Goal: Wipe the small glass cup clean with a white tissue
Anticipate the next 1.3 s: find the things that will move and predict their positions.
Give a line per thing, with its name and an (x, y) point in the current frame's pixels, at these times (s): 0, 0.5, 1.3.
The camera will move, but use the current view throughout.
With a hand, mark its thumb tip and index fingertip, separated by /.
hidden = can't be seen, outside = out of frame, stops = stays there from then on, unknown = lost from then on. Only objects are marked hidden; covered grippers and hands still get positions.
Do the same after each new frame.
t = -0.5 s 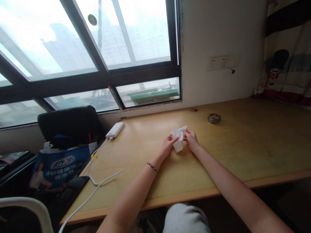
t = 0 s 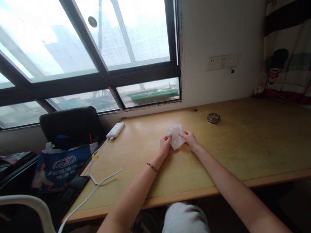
left hand: (173, 136)/(175, 135) (170, 135)/(172, 135) (178, 141)/(179, 139)

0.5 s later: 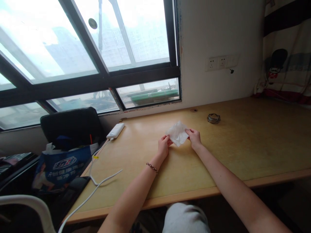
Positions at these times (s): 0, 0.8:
white tissue: (178, 134) (179, 141)
left hand: (170, 135)/(172, 136) (178, 141)/(178, 139)

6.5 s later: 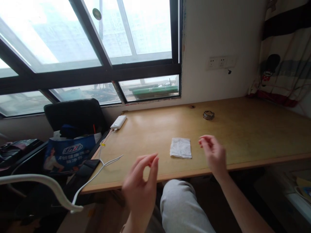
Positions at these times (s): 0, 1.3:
white tissue: (181, 148) (178, 132)

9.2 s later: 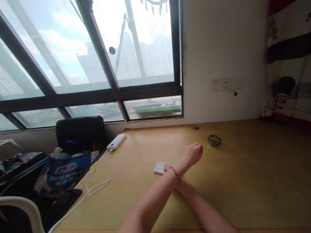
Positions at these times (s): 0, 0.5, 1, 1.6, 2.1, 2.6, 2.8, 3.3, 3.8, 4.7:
small glass cup: (214, 140) (212, 143) (154, 139) (136, 142) stops
white tissue: (182, 173) (161, 174) (159, 174) (159, 174) (159, 174) (152, 174) (136, 168) (130, 165) stops
left hand: (202, 149)/(201, 151) (217, 152)/(215, 146) (155, 143)/(154, 143) (136, 147)/(135, 146) (142, 148)/(140, 142) (157, 192)/(159, 178) (141, 177)/(144, 169) (133, 171)/(137, 168) (164, 157)/(164, 165) (171, 162)/(172, 171)

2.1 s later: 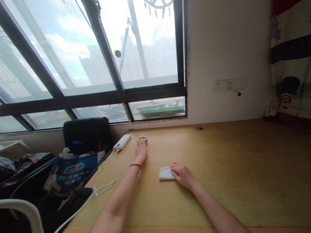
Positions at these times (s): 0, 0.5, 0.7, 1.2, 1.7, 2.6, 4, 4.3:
white tissue: (167, 173) (160, 173) (143, 167) (138, 164) (136, 164) (136, 164) (171, 162) (172, 163)
left hand: (148, 148)/(146, 142) (166, 190)/(167, 177) (148, 176)/(151, 169) (140, 171)/(144, 167) (171, 156)/(171, 164) (178, 161)/(179, 170) (176, 164)/(175, 157) (175, 166)/(174, 166)

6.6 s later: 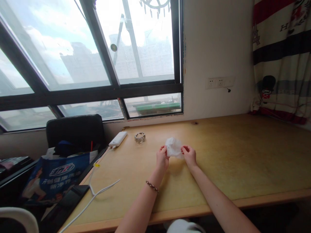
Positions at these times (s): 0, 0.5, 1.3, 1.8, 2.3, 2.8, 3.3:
small glass cup: (140, 137) (140, 137) (140, 137) (140, 137) (140, 137) (153, 134) (177, 145)
white tissue: (174, 148) (175, 149) (178, 150) (179, 150) (176, 151) (180, 147) (181, 151)
left hand: (168, 146)/(167, 147) (168, 146)/(167, 146) (174, 148)/(174, 147) (172, 148)/(172, 146) (146, 140)/(143, 137) (154, 141)/(154, 139) (176, 157)/(177, 150)
right hand: (181, 147)/(181, 148) (182, 147)/(182, 146) (183, 146)/(186, 143) (181, 149)/(181, 148) (180, 148)/(180, 150) (185, 144)/(183, 145) (181, 146)/(179, 145)

